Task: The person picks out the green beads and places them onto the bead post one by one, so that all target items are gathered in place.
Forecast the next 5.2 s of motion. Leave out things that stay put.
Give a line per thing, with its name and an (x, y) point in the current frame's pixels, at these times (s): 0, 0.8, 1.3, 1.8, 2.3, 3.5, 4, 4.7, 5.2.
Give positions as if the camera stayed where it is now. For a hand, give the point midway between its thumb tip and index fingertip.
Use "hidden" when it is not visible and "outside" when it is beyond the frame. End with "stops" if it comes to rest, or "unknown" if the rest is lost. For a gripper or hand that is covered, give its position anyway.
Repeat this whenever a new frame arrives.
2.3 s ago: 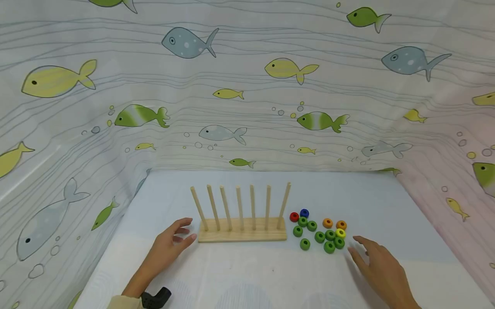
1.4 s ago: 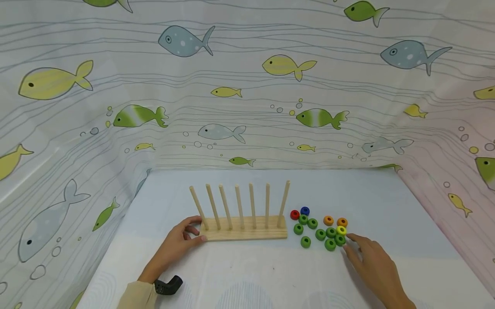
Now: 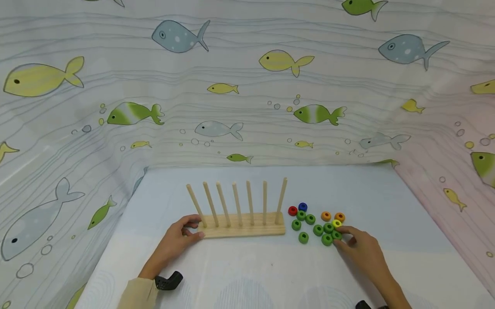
green bead: (336, 236) (341, 236) (340, 233) (333, 228) (326, 224) (299, 222) (282, 225) (261, 226) (250, 223)
right hand: (332, 238) (337, 239) (335, 235) (329, 229) (322, 226) (293, 224) (277, 229) (254, 231) (242, 227)

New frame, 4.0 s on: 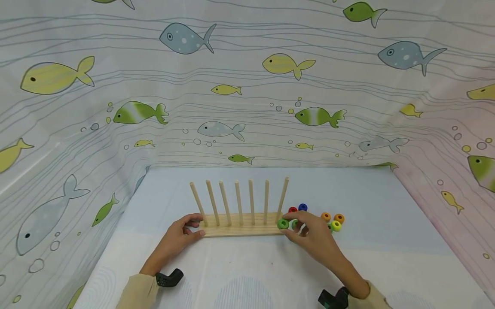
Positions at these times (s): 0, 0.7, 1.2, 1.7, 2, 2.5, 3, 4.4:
green bead: (283, 225) (262, 225) (251, 222) (235, 218) (226, 214) (212, 204) (198, 192) (206, 224)
right hand: (278, 228) (256, 229) (244, 225) (228, 221) (220, 217) (206, 207) (191, 194) (186, 188)

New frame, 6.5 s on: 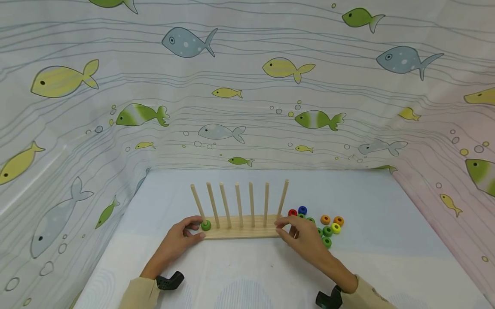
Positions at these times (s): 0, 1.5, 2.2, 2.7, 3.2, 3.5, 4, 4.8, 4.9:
green bead: (327, 243) (327, 243) (328, 239) (329, 237) (329, 234) (326, 232) (317, 228) (303, 224) (301, 225)
right hand: (272, 230) (323, 242) (323, 243) (325, 240) (323, 236) (322, 234) (313, 231) (297, 226) (296, 226)

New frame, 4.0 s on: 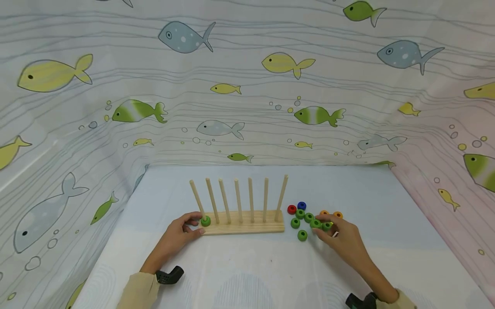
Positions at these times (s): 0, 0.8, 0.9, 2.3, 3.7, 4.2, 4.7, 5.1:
green bead: (316, 224) (300, 220) (298, 220) (272, 217) (239, 211) (224, 206) (217, 204) (209, 203)
right hand: (312, 227) (296, 222) (295, 222) (267, 220) (234, 214) (219, 208) (212, 207) (206, 207)

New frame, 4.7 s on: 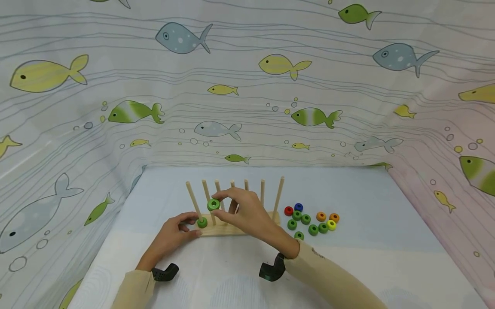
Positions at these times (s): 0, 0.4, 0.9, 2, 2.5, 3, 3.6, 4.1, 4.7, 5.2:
green bead: (213, 205) (206, 204) (193, 196) (188, 183) (201, 220) stops
right hand: (208, 208) (201, 207) (188, 198) (181, 183) (189, 196) (207, 207) (227, 213) (242, 218) (256, 221) (269, 224)

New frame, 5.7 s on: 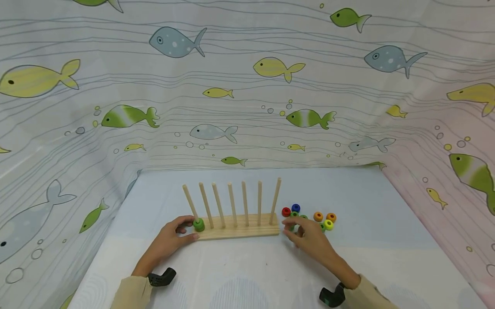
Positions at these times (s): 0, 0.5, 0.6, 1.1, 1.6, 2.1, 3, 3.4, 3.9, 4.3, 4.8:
green bead: (321, 226) (321, 226) (321, 226) (321, 226) (321, 226) (321, 228) (318, 225) (311, 226) (303, 226) (295, 227) (286, 226)
right hand: (279, 229) (294, 230) (296, 230) (308, 230) (315, 229) (317, 230) (314, 227) (307, 229) (298, 229) (291, 230) (281, 229)

